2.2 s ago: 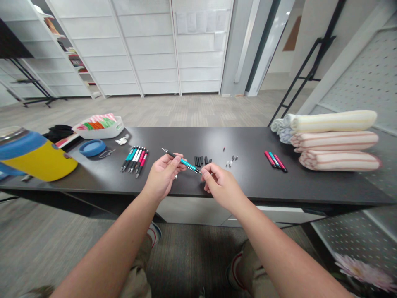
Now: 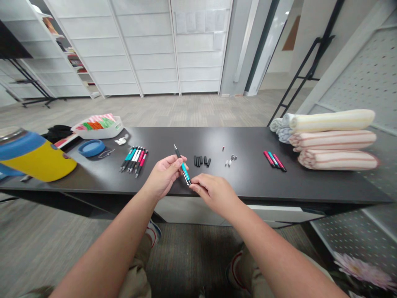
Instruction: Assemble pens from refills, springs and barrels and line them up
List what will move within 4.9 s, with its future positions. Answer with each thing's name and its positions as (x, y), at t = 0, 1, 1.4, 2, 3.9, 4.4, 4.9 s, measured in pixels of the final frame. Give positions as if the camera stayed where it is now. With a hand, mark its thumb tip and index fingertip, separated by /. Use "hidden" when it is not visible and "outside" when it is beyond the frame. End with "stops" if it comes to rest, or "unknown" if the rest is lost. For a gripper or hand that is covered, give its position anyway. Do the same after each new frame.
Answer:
teal pen: (183, 166) (182, 167) (182, 169) (169, 167) (147, 153) (146, 158) (146, 158)
black pen grip with tip: (177, 152) (177, 153) (179, 153) (166, 146) hidden hidden hidden
left hand: (184, 160)/(186, 161) (184, 161)/(187, 160) (185, 162)/(188, 161) (171, 154)/(175, 154) (151, 164)/(156, 160) (165, 166)/(169, 164) (174, 167)/(172, 169)
right hand: (191, 187)/(191, 188) (189, 190)/(194, 191) (189, 191)/(194, 192) (188, 198)/(192, 196) (300, 129)/(288, 133) (268, 161)/(272, 161) (267, 162)/(271, 165)

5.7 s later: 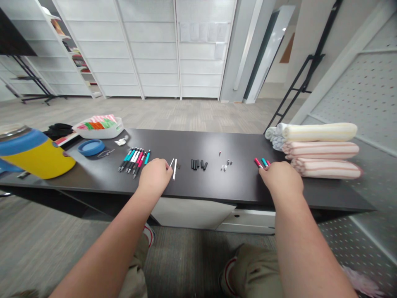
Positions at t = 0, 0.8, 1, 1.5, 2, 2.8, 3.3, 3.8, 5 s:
pink pen barrel: (258, 164) (199, 163) (195, 163) (191, 166) (191, 166) (194, 170) (202, 177) (199, 178) (197, 174)
white pen refill: (171, 164) (178, 154) (181, 159) (191, 158) (190, 158) (196, 162) hidden hidden (218, 153)
left hand: (168, 167)/(168, 172) (177, 159)/(176, 153) (182, 164)/(185, 163) (194, 167)/(196, 168) (192, 165)/(194, 166) (197, 169)/(197, 174) (206, 182)/(203, 188) (206, 183)/(203, 189) (202, 175)/(204, 180)
right hand: (263, 169)/(268, 173) (204, 173)/(203, 173) (200, 174)/(200, 174) (202, 172)/(202, 174) (225, 168)/(228, 167) (219, 166)/(216, 160) (203, 166)/(204, 165) (202, 173)/(200, 173) (220, 168)/(214, 150)

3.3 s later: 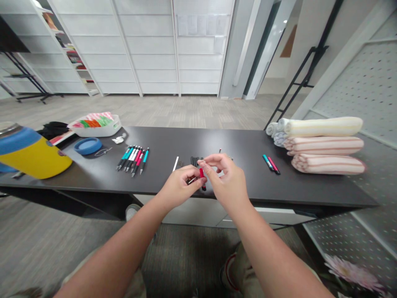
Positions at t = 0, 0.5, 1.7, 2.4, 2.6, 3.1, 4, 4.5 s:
white pen refill: hidden hidden (218, 150) (199, 153) (200, 161) (204, 164) (208, 167) (212, 178)
left hand: (206, 179)/(203, 186) (206, 181)/(203, 187) (202, 173)/(204, 178) (203, 179)/(201, 184) (204, 179)/(203, 184) (204, 182)/(202, 189) (205, 181)/(206, 179) (202, 181)/(203, 179)
right hand: (203, 164)/(204, 162) (202, 171)/(200, 171) (221, 166)/(214, 147) (206, 179)/(194, 160) (204, 179)/(191, 168) (207, 169)/(208, 166) (208, 165)/(209, 168) (213, 179)/(213, 180)

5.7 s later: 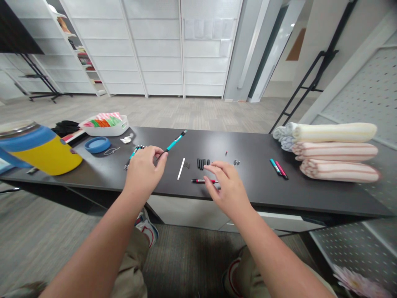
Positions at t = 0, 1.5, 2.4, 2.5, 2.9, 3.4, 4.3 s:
teal pen: (173, 144) (187, 181) (167, 176) (166, 176) (167, 175) (169, 173) (174, 173)
black pen grip with tip: (164, 152) (191, 181) (172, 176) (172, 174) (174, 174) (176, 172) (182, 171)
left hand: (165, 155)/(163, 156) (187, 185)/(183, 182) (171, 181)/(168, 180) (170, 181)/(169, 179) (170, 180)/(170, 178) (174, 176)/(176, 174) (175, 176)/(175, 178)
right hand: (208, 179)/(204, 168) (193, 171)/(198, 191) (176, 175)/(177, 182) (175, 179)/(175, 174) (173, 177)/(173, 173) (173, 170)/(179, 170) (179, 174)/(181, 171)

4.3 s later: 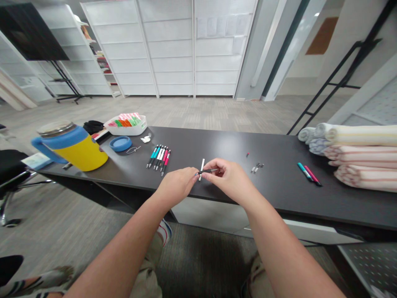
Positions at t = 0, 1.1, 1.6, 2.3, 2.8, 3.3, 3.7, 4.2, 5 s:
teal pen: (198, 173) (183, 162) (181, 161) (185, 163) (186, 172) stops
black pen grip with tip: (209, 171) (217, 165) (214, 166) (221, 159) hidden hidden hidden hidden (217, 158)
left hand: (197, 176)/(196, 178) (185, 163)/(189, 164) (185, 160)/(189, 163) (189, 164)/(192, 167) (195, 170)/(198, 173) (195, 170)/(199, 173) (197, 172)/(201, 174) stops
right hand: (203, 174)/(204, 172) (215, 165)/(213, 164) (210, 168)/(211, 167) (208, 163)/(211, 165) (208, 160)/(210, 160) (210, 160)/(211, 161) (205, 164)/(205, 165) (223, 148)/(215, 153) (214, 159)/(212, 158)

